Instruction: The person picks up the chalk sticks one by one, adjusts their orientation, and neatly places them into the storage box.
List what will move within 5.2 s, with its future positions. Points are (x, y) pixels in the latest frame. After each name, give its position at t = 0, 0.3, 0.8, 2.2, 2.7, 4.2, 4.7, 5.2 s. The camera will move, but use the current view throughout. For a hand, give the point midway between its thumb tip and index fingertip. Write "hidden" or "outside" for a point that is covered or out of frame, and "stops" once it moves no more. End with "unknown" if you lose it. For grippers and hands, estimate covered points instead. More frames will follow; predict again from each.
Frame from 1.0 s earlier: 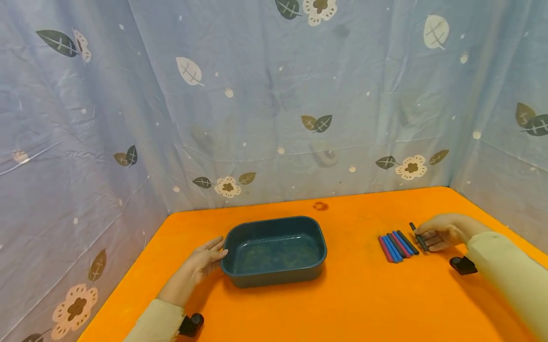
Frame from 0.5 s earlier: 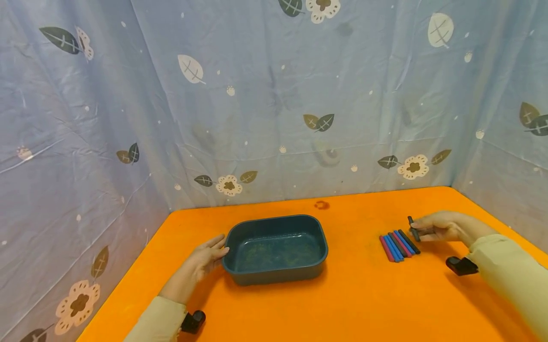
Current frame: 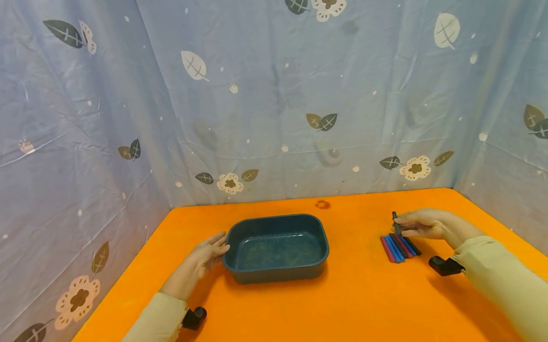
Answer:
dark green chalk stick: (397, 224) (387, 221) (371, 219) (330, 212) (313, 209) (273, 215) (260, 232) (257, 246)
right hand: (395, 221) (387, 218) (369, 217) (329, 209) (312, 206) (273, 214) (258, 229) (256, 243)

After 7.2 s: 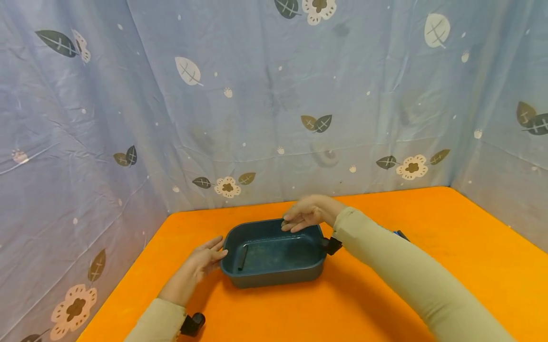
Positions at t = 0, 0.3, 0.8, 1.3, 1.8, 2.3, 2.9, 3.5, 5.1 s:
right hand: (285, 218) (302, 216) (319, 219) (338, 221) (354, 221) (373, 224) (390, 226) (407, 230) unknown

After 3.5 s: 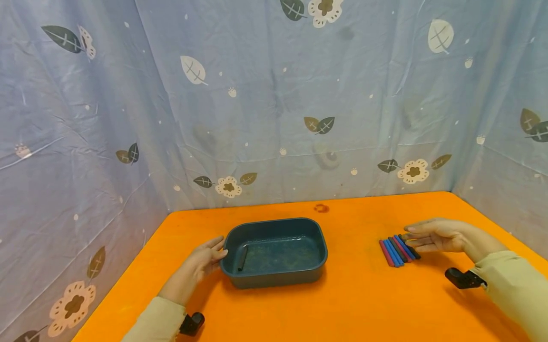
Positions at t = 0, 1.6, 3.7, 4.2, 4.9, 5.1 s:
dark green chalk stick: (411, 248) hidden (403, 227) (387, 224) (360, 222) (352, 220)

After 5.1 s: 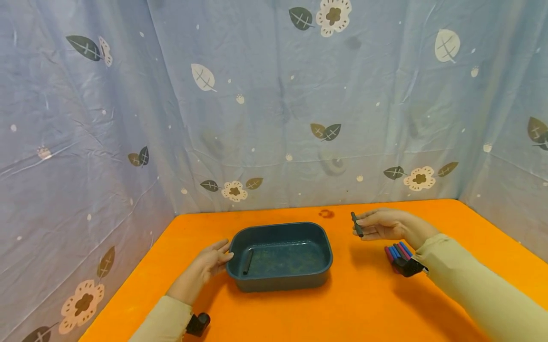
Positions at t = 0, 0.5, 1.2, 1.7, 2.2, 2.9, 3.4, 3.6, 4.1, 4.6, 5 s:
dark green chalk stick: (357, 224) (338, 222) (311, 219) (299, 218) (280, 222) (263, 249) (255, 261) stops
right hand: (356, 223) (338, 221) (312, 219) (297, 218) (283, 220) (263, 251) (262, 258) (263, 257) (268, 240) (277, 227) (292, 222)

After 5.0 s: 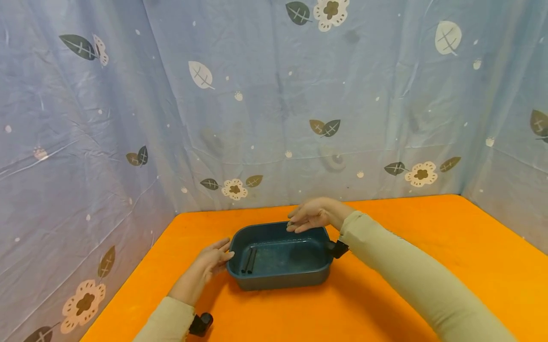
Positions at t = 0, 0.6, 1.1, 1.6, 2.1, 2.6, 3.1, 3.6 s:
right hand: (292, 220) (313, 223) (331, 225) (344, 227) (358, 226) (380, 228) (408, 231) (418, 239)

